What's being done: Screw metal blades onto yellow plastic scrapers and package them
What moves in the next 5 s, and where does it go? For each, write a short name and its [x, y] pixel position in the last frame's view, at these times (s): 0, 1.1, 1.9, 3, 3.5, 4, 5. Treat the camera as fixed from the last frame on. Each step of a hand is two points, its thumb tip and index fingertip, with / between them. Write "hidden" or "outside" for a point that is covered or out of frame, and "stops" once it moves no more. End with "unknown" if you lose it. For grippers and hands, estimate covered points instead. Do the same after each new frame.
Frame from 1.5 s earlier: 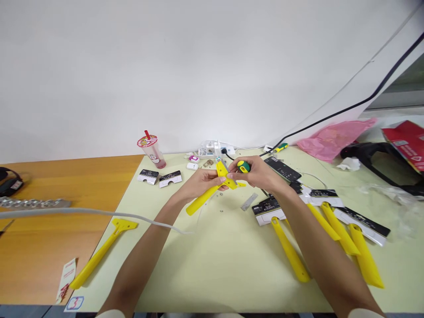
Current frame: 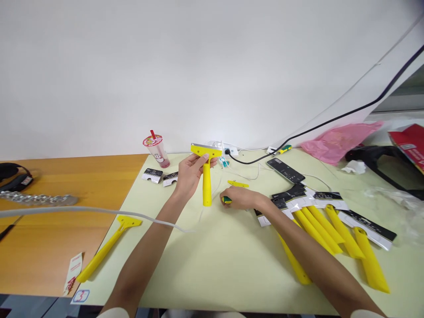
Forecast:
yellow plastic scraper with metal blade: [207, 170] [201, 169] [208, 180] [218, 203] [203, 175] [203, 178] [215, 186]
green and yellow screwdriver: [227, 200] [211, 197] [244, 169] [241, 177] [230, 183] [221, 189] [252, 170]
left hand: [211, 154]/[209, 155] [208, 157]/[208, 155] [221, 169]/[218, 169] [237, 197]/[238, 195] [214, 159]/[213, 157] [216, 163]/[215, 160] [229, 172]/[228, 169]
right hand: [228, 206]/[226, 207] [208, 205]/[209, 203] [227, 169]/[229, 172] [232, 183]/[241, 184] [227, 189]/[225, 187] [221, 197]/[221, 195] [233, 172]/[237, 175]

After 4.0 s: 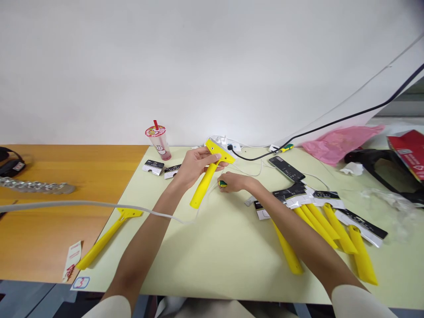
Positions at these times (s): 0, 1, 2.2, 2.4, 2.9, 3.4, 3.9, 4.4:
yellow plastic scraper with metal blade: [210, 170] [220, 179] [221, 181] [221, 181] [227, 172] [234, 166] [216, 161] [215, 165]
green and yellow screwdriver: [223, 184] [260, 164] [265, 157] [260, 158] [251, 162] [261, 157] [292, 147] [309, 144]
left hand: [225, 156]/[222, 153] [236, 165]/[233, 163] [236, 170]/[232, 169] [236, 172]/[233, 170] [236, 173]/[226, 158] [220, 175]/[243, 167] [224, 153]/[217, 147] [224, 154]/[218, 148]
right hand: [223, 191]/[223, 189] [240, 165]/[244, 169] [242, 159]/[248, 164] [239, 161]/[246, 165] [230, 166]/[241, 167] [237, 158]/[248, 161] [272, 134]/[273, 143] [281, 134]/[283, 134]

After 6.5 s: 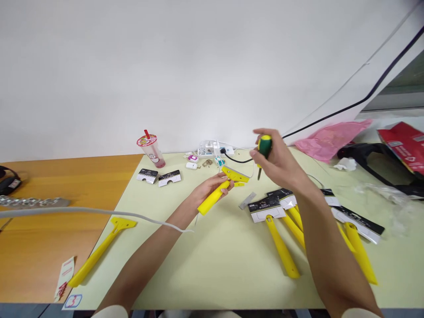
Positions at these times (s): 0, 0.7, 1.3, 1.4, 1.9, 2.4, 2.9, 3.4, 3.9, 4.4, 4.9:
yellow plastic scraper with metal blade: [221, 188] [222, 188] [222, 188] [222, 188] [222, 188] [218, 184] [214, 181] [210, 177] stops
green and yellow screwdriver: [264, 150] [258, 149] [251, 150] [252, 150] [244, 154] [243, 151] [243, 151] [241, 152] [245, 151] stops
left hand: [229, 179]/[228, 173] [229, 178]/[228, 172] [231, 178]/[229, 172] [232, 179]/[229, 172] [231, 178]/[228, 173] [228, 174]/[222, 169] [222, 169]/[216, 165] [219, 167]/[212, 161] stops
right hand: [248, 152]/[250, 136] [251, 157]/[268, 137] [242, 159]/[258, 141] [242, 160]/[257, 141] [232, 162]/[236, 142] [234, 158]/[237, 135] [234, 157]/[241, 133] [235, 159]/[238, 138] [237, 157]/[244, 137] [240, 156]/[247, 142] [240, 159]/[248, 141]

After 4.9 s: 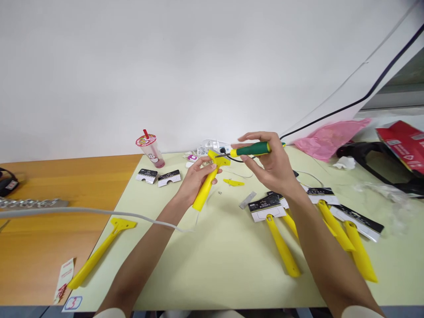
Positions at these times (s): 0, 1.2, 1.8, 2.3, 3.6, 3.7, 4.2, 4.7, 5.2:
yellow plastic scraper with metal blade: [210, 178] [205, 172] [203, 169] [202, 166] [200, 168] [199, 167] [200, 169] [209, 178] [209, 179]
green and yellow screwdriver: [247, 150] [245, 154] [243, 156] [243, 157] [241, 169] [241, 168] [249, 162] [257, 157] [253, 158]
left hand: [219, 165]/[213, 161] [215, 161]/[206, 157] [214, 161]/[207, 156] [212, 161]/[207, 156] [203, 159]/[194, 153] [202, 159]/[194, 154] [204, 158]/[198, 153] [213, 168]/[210, 163] [213, 168]/[210, 162]
right hand: [241, 158]/[248, 140] [234, 155]/[248, 153] [244, 140]/[258, 165] [245, 144]/[252, 168] [234, 170]/[239, 172] [234, 170]/[238, 173] [241, 162]/[245, 165] [249, 155]/[251, 157] [245, 156]/[248, 159]

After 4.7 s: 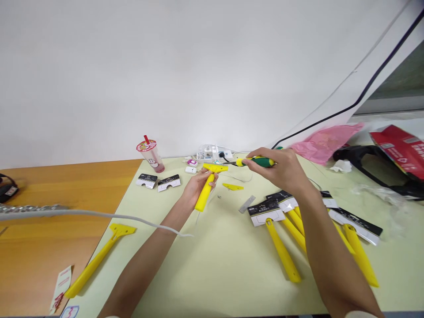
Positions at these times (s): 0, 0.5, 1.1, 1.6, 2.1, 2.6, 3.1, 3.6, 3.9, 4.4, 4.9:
right hand: [246, 160]/[249, 162] [243, 161]/[246, 163] [241, 162]/[245, 165] [243, 161]/[248, 164] [243, 161]/[250, 165] [244, 164]/[253, 159] [243, 161]/[254, 159] [244, 159]/[251, 152] [245, 158]/[249, 156] stops

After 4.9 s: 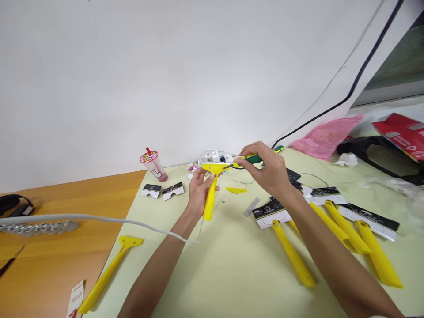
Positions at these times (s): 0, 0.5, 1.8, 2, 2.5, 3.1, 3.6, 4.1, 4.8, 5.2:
yellow plastic scraper with metal blade: [212, 186] [213, 180] [216, 173] [213, 174] [215, 176] [219, 179] [216, 178] [211, 174] [208, 172] [206, 171]
green and yellow screwdriver: [250, 160] [249, 159] [258, 153] [255, 156] [261, 156] [260, 155] [256, 150] [262, 148] [260, 152] [259, 153]
left hand: [216, 175]/[208, 167] [216, 170]/[204, 166] [218, 162]/[205, 153] [216, 163]/[203, 151] [218, 163]/[206, 150] [223, 166]/[212, 155] [221, 163]/[208, 152] [215, 163]/[201, 151] [212, 161]/[196, 151] [210, 161]/[196, 152]
right hand: [239, 158]/[243, 159] [237, 157]/[245, 156] [252, 161]/[255, 140] [251, 164]/[251, 146] [247, 164]/[269, 151] [248, 164]/[259, 146] [253, 162]/[259, 136] [256, 158]/[266, 133] [254, 157]/[259, 145] [251, 155]/[261, 149]

